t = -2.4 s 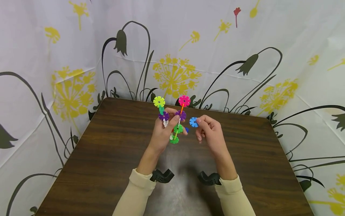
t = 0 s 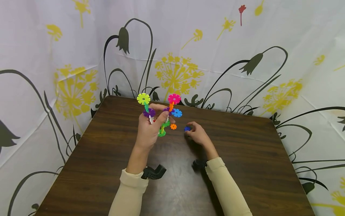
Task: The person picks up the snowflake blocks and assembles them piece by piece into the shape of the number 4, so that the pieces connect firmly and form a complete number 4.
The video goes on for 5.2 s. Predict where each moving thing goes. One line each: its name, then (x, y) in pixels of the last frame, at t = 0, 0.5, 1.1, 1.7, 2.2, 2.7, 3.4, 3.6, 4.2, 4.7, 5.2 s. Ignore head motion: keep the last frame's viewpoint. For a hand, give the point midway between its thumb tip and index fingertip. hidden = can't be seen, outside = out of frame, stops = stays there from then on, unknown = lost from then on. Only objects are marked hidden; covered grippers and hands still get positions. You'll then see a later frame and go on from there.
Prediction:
multicolored snowflake block assembly: (160, 115) (159, 115) (162, 116) (170, 119) (176, 120) (178, 122) (178, 120) (176, 119) (169, 116) (173, 119) (179, 122)
light blue snowflake block: (177, 113) (177, 113) (179, 114) (185, 118) (191, 122) (193, 122) (191, 121) (191, 120) (185, 117) (189, 120) (195, 126)
dark blue snowflake block: (187, 128) (187, 131) (190, 129) (197, 123) (200, 124) (199, 124) (198, 123) (197, 122) (189, 118) (194, 122) (202, 129)
orange snowflake block: (174, 127) (174, 127) (174, 127) hidden hidden hidden hidden hidden hidden hidden (192, 117)
left hand: (161, 111) (160, 111) (162, 111) (169, 114) (176, 117) (179, 119) (176, 118) (175, 117) (168, 115) (173, 117) (177, 123)
right hand: (180, 128) (182, 131) (185, 129) (192, 124) (195, 125) (193, 126) (191, 125) (180, 128) (167, 126) (173, 126) (188, 114)

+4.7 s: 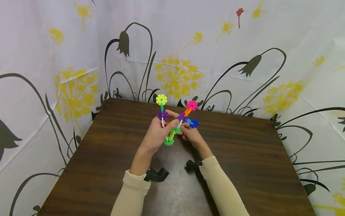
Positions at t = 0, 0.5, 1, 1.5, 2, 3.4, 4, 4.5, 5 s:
multicolored snowflake block assembly: (173, 120) (179, 124) (187, 132) (189, 135) (191, 137) (164, 121) (160, 120) (160, 119) (165, 119)
light blue snowflake block: (189, 121) (195, 127) (204, 139) (204, 144) (206, 147) (179, 125) (174, 121) (176, 122) (179, 122)
dark blue snowflake block: (194, 124) (202, 130) (209, 144) (210, 150) (211, 153) (183, 128) (179, 125) (179, 124) (183, 125)
orange snowflake block: hidden (192, 119) (195, 122) (195, 128) (195, 132) (168, 116) (164, 114) (164, 113) (168, 113)
purple snowflake block: hidden hidden (168, 123) (168, 123) (168, 123) hidden hidden (173, 132) (196, 104)
left hand: (172, 119) (177, 124) (186, 132) (187, 137) (189, 137) (162, 120) (158, 118) (158, 118) (162, 114)
right hand: (173, 127) (188, 115) (190, 119) (189, 123) (189, 128) (176, 125) (161, 123) (169, 131) (190, 107)

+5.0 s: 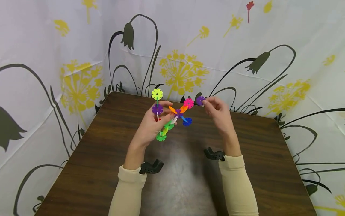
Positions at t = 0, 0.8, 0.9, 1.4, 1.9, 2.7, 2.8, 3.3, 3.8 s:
multicolored snowflake block assembly: (169, 116) (176, 123) (177, 124) (175, 122) (182, 122) (183, 122) (183, 122) (185, 128) (188, 131)
light blue snowflake block: (183, 119) (190, 131) (190, 132) (189, 129) hidden hidden hidden hidden hidden
dark blue snowflake block: (187, 122) (193, 137) (193, 137) (192, 133) (202, 129) (203, 130) (203, 129) (205, 131) (207, 134)
orange snowflake block: (172, 110) (183, 120) (183, 121) (181, 118) (187, 120) (188, 118) (188, 118) (188, 125) (191, 128)
purple snowflake block: (201, 101) (179, 111) (180, 112) (176, 110) (182, 112) (180, 114) (180, 114) (181, 122) (185, 124)
left hand: (167, 110) (171, 112) (171, 112) (168, 111) (174, 111) (175, 112) (175, 113) (174, 124) (177, 127)
right hand: (195, 104) (176, 111) (175, 112) (189, 109) (180, 121) (181, 120) (182, 120) (183, 127) (185, 131)

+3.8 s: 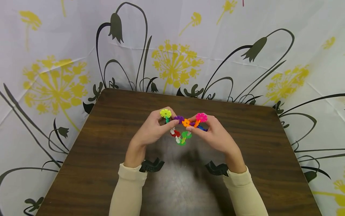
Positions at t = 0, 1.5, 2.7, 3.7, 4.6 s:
multicolored snowflake block assembly: (182, 126) (186, 127) (188, 125) (178, 120) (183, 122)
light blue snowflake block: hidden hidden (203, 127) (196, 120) (200, 123)
dark blue snowflake block: (203, 128) (202, 139) (199, 155) (200, 139) (207, 126)
orange snowflake block: (186, 123) (189, 123) (192, 119) (182, 114) (187, 116)
purple snowflake block: (179, 119) (185, 119) (186, 114) (176, 109) (180, 111)
left hand: (171, 122) (176, 119) (180, 116) (170, 110) (174, 113)
right hand: (180, 127) (183, 126) (189, 126) (196, 139) (202, 128)

